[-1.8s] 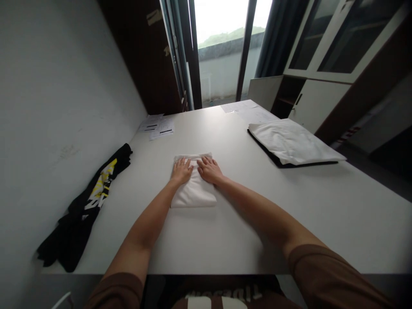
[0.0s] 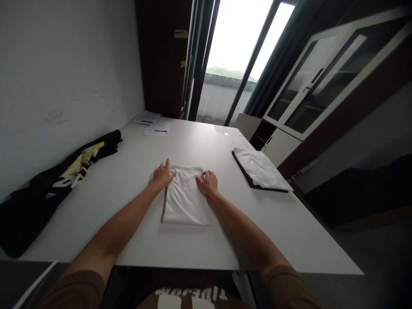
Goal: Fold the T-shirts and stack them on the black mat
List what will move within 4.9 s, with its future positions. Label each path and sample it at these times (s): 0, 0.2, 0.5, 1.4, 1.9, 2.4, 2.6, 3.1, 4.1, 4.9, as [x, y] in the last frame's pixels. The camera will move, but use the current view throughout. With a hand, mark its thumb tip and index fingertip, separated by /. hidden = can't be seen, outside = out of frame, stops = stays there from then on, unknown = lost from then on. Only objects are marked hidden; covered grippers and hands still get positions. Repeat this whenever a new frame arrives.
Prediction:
white folded T-shirt: [185, 195] [187, 194] [188, 195] [194, 199] [237, 168] [278, 156] [258, 162] [258, 165] [264, 168] [261, 168]
left hand: [175, 173]/[168, 162] [179, 176]/[173, 161] [178, 173]/[174, 161] [177, 162]/[186, 164] [185, 173]/[187, 173] [193, 181]/[195, 183] [194, 181]/[195, 184] [194, 182]/[195, 184] [190, 177]/[191, 181] [148, 160]/[149, 157]
right hand: [198, 178]/[203, 175] [198, 174]/[200, 172] [198, 178]/[195, 169] [191, 179]/[192, 185] [243, 159]/[244, 165] [271, 145]/[273, 147] [261, 159]/[262, 157] [275, 171]/[278, 170] [244, 156]/[247, 153] [218, 169]/[216, 165]

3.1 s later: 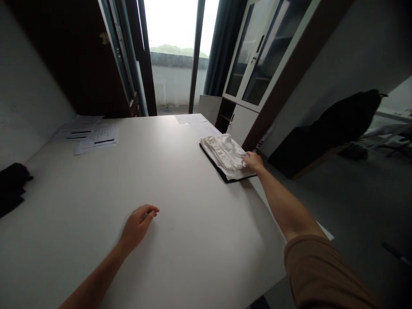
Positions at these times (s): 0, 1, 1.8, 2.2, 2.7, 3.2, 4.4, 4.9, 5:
black T-shirt with yellow and white print: [13, 185] [13, 185] [13, 185] outside [91, 228] [137, 226] [158, 231] [133, 261] [137, 253]
left hand: [154, 212]/[158, 213] [148, 207]/[151, 210] [77, 203]/[78, 196] outside [112, 194]/[117, 186] unknown
right hand: [244, 157]/[246, 155] [211, 148]/[213, 144] [186, 175]/[183, 169] [181, 173]/[180, 172] [172, 169]/[171, 169] [148, 186]/[146, 182] [156, 182]/[156, 181] [145, 179]/[139, 177] [148, 177]/[141, 178]

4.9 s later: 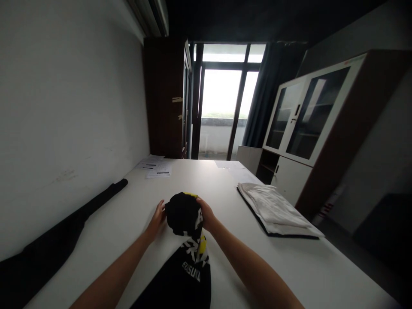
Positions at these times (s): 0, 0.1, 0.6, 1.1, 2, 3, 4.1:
black T-shirt with yellow and white print: [188, 245] [188, 245] [186, 253] [184, 254] [183, 260] [176, 272] [184, 259]
left hand: [167, 208]/[168, 201] [170, 210]/[175, 208] [175, 213]/[179, 209] [174, 213]/[174, 213] [160, 202]/[160, 205] [157, 200]/[156, 202] [173, 213]/[175, 210]
right hand: [195, 199]/[190, 198] [196, 199]/[191, 199] [183, 219]/[182, 206] [192, 203]/[191, 208] [198, 223]/[197, 222] [172, 242]/[170, 255] [214, 190]/[215, 197]

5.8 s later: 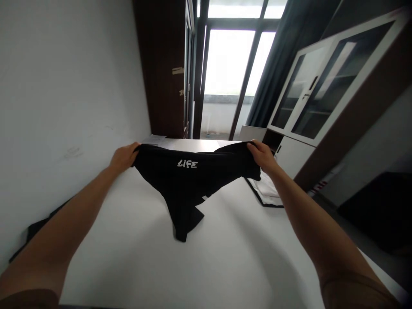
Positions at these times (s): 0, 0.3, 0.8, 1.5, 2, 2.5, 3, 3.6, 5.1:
black T-shirt with yellow and white print: [187, 182] [189, 165] [178, 190] [186, 237] [183, 208] [183, 208] [180, 202] [185, 199] [190, 213]
left hand: [138, 150]/[141, 146] [108, 116]/[102, 112] unknown
right hand: [247, 145]/[248, 149] [310, 113]/[297, 119] [311, 104]/[301, 112] [213, 182]/[214, 179] [202, 180]/[204, 174] [213, 176]/[213, 173] [214, 178]/[217, 175] [218, 171]/[216, 169] [228, 176]/[229, 175]

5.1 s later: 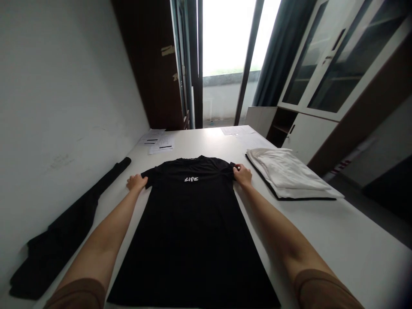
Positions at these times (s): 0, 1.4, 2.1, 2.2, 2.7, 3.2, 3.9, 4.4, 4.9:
black T-shirt with yellow and white print: [191, 219] [195, 220] [199, 212] [196, 213] [193, 215] [190, 221] stops
left hand: [147, 177]/[142, 176] [193, 180]/[192, 173] [202, 171]/[199, 166] [205, 174]/[203, 169] [249, 260]/[256, 238] [258, 291]/[264, 256] outside/[274, 282] outside/[275, 282] [260, 304]/[271, 279]
right hand: [235, 168]/[236, 167] [230, 170]/[226, 167] [231, 170]/[229, 167] [230, 172]/[228, 169] [237, 172]/[234, 169] [232, 171]/[232, 167] [233, 167]/[230, 166] [230, 173]/[223, 166] [236, 172]/[232, 171]

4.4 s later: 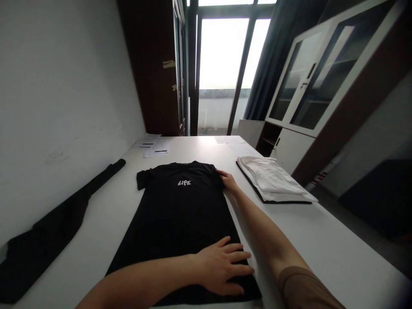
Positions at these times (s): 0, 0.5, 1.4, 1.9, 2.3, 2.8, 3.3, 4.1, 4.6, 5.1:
left hand: [247, 297]/[257, 273] [245, 292]/[255, 270] [240, 303]/[254, 283] stops
right hand: [221, 177]/[216, 171] [227, 177]/[224, 176] [222, 177]/[221, 173] stops

